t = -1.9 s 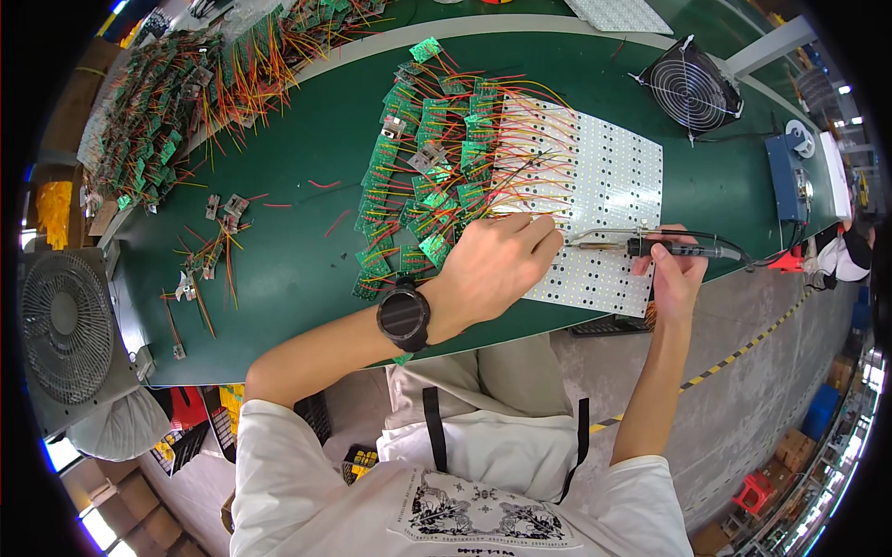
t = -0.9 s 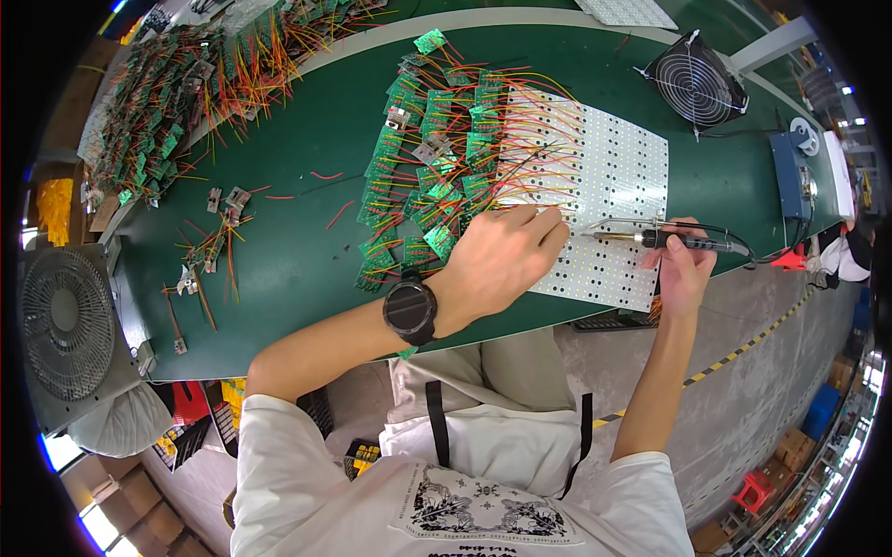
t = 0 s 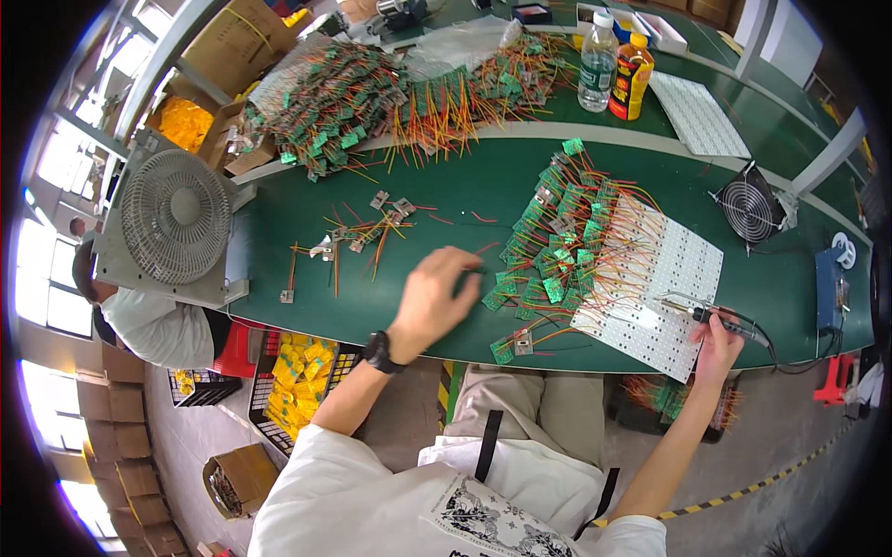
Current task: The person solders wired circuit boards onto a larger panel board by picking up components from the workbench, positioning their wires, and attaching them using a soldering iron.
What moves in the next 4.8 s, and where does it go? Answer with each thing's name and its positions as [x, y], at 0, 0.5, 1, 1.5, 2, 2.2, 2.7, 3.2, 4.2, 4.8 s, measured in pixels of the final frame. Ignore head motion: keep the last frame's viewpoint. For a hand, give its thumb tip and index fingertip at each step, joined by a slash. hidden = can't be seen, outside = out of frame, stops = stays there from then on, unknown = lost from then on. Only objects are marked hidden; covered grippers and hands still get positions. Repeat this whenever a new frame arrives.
small green circuit board with wires: [404, 207] [384, 203] [362, 198] [415, 278] [445, 323] [520, 314] hidden hidden hidden hidden
left hand: [472, 277]/[475, 263] [409, 197]/[382, 209] [353, 184]/[365, 190] [434, 281]/[429, 276] [465, 306]/[467, 308] [536, 295]/[542, 292] [618, 316]/[618, 310] [619, 320]/[623, 309] [619, 315]/[618, 310] [618, 315]/[616, 310]
right hand: [715, 315]/[713, 308] [707, 310]/[706, 303] [709, 311]/[708, 305] [713, 311]/[711, 304] [716, 312]/[713, 305] [719, 310]/[717, 304] [713, 317]/[715, 308] [717, 324]/[722, 314] [702, 332]/[706, 322] [702, 331]/[705, 321]

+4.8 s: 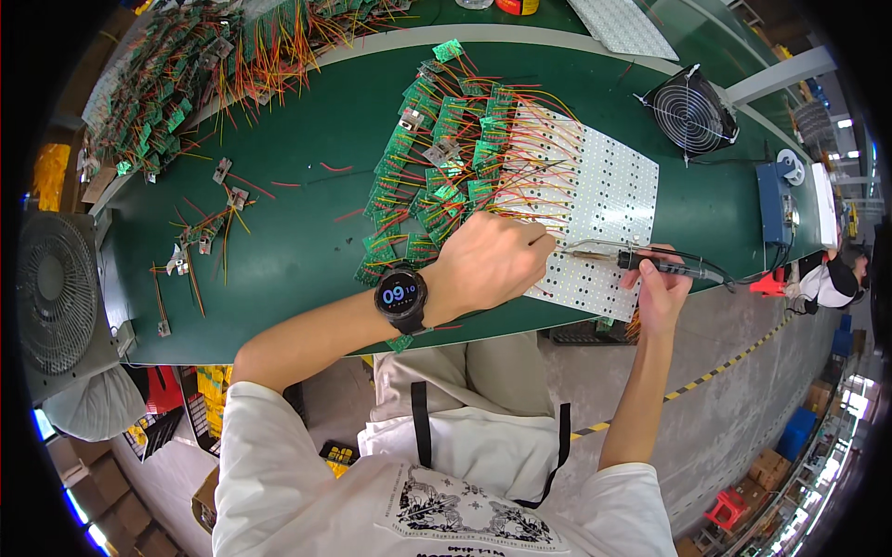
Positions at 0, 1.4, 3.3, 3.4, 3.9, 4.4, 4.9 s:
small green circuit board with wires: [237, 199] [237, 199] [237, 199] [237, 199] [237, 199] [229, 191] [190, 160]
small green circuit board with wires: [222, 170] [222, 170] [222, 170] [222, 170] [222, 170] [222, 170] [282, 147]
left hand: [537, 257]/[533, 252] [549, 283]/[534, 266] [534, 259]/[537, 251] [536, 261]/[538, 250] [540, 264]/[540, 252] [241, 195]/[219, 199] [168, 168]/[194, 149]
right hand: [644, 262]/[646, 249] [651, 261]/[652, 247] [651, 265]/[650, 252] [654, 265]/[653, 253] [665, 247]/[665, 233] [658, 245]/[653, 235] [655, 244]/[651, 235]

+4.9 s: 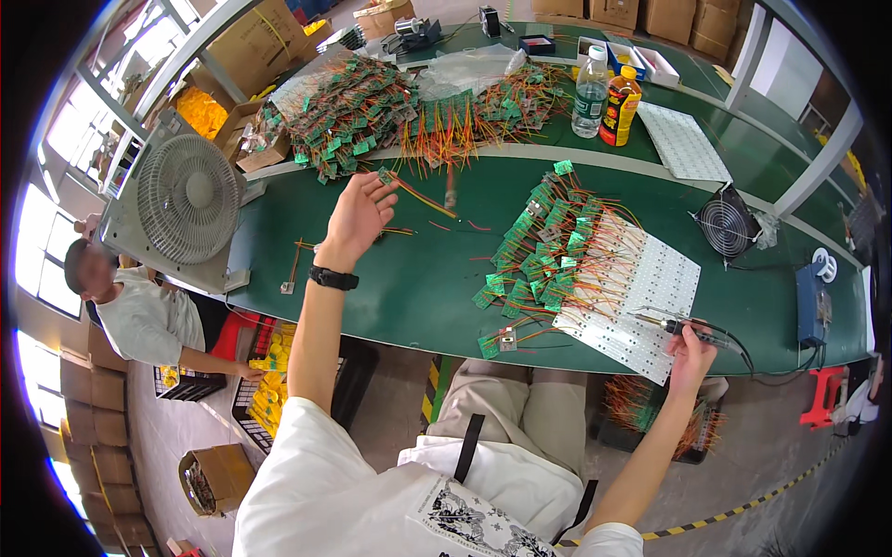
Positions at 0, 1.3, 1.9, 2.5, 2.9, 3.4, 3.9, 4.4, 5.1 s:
small green circuit board with wires: [386, 178] [441, 283] [576, 297] hidden hidden hidden hidden hidden hidden
small green circuit board with wires: [450, 199] [505, 231] stops
left hand: [370, 175]/[387, 174] [462, 289]/[464, 287] [595, 311]/[596, 314] [600, 313]/[611, 304] [595, 340]/[597, 331] stops
right hand: [690, 326]/[689, 319] [693, 329]/[692, 320] [695, 332]/[694, 324] [699, 335]/[699, 326] [695, 333]/[696, 325] [686, 344]/[688, 336] [677, 347]/[682, 336] stops

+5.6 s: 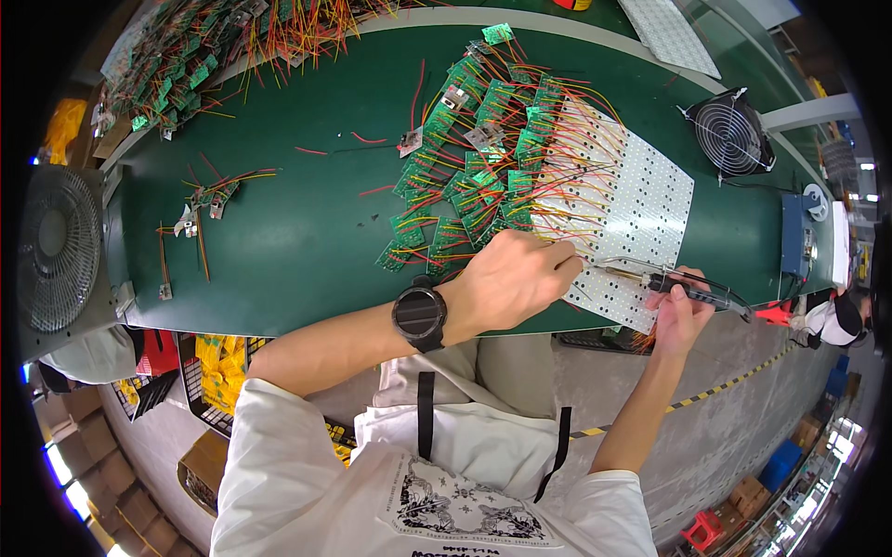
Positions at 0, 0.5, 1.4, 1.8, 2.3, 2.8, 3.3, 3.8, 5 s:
black soldering iron: [673, 285] [674, 283] [668, 288] [669, 289] [670, 287] [672, 273] [674, 271] [671, 264] [681, 215]
left hand: [561, 283]/[561, 272] [563, 299]/[562, 285] [553, 286]/[554, 278] [553, 287]/[554, 278] [551, 286]/[553, 275] [551, 281]/[554, 267] [335, 172]/[330, 156] [419, 140]/[379, 129] [557, 327]/[558, 323]
right hand: [673, 289]/[676, 273] [674, 285]/[675, 271] [667, 290]/[671, 270] [665, 291]/[671, 272] [669, 289]/[672, 268] [676, 276]/[676, 260] [681, 271]/[678, 258] [676, 264]/[671, 252] [690, 213]/[686, 208]

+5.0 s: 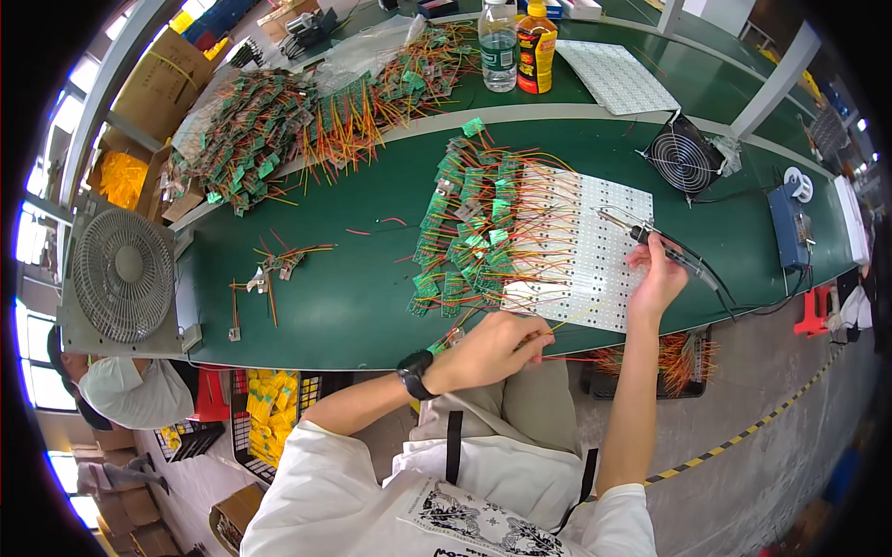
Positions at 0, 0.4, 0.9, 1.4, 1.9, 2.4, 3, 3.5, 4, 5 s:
black soldering iron: [649, 240] [653, 221] [666, 251] [661, 251] [655, 253] [647, 273] [644, 278] [642, 280] [641, 279] [649, 275]
left hand: [547, 346]/[550, 345] [537, 309]/[539, 307] [556, 297]/[553, 293] [562, 298]/[560, 301] [551, 294]/[546, 290] [546, 287]/[542, 282] [548, 281]/[543, 278] [547, 283]/[544, 279] [546, 284]/[542, 277] [553, 307]/[534, 302]
right hand: [655, 235]/[654, 233] [659, 217]/[657, 217] [671, 250]/[669, 243] [663, 247]/[661, 244] [657, 248]/[656, 246] [650, 272]/[650, 264] [643, 276]/[644, 267] [642, 279]/[643, 270] [642, 278]/[642, 268] [650, 274]/[649, 263]

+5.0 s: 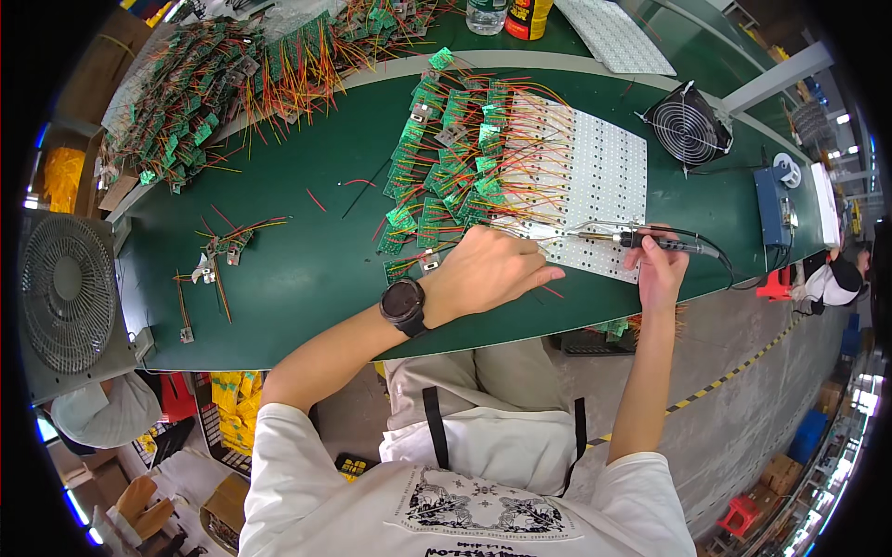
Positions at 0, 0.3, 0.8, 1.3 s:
left hand: [551, 276]/[528, 270] [550, 282]/[527, 268] [545, 283]/[552, 269] [542, 268]/[546, 256]

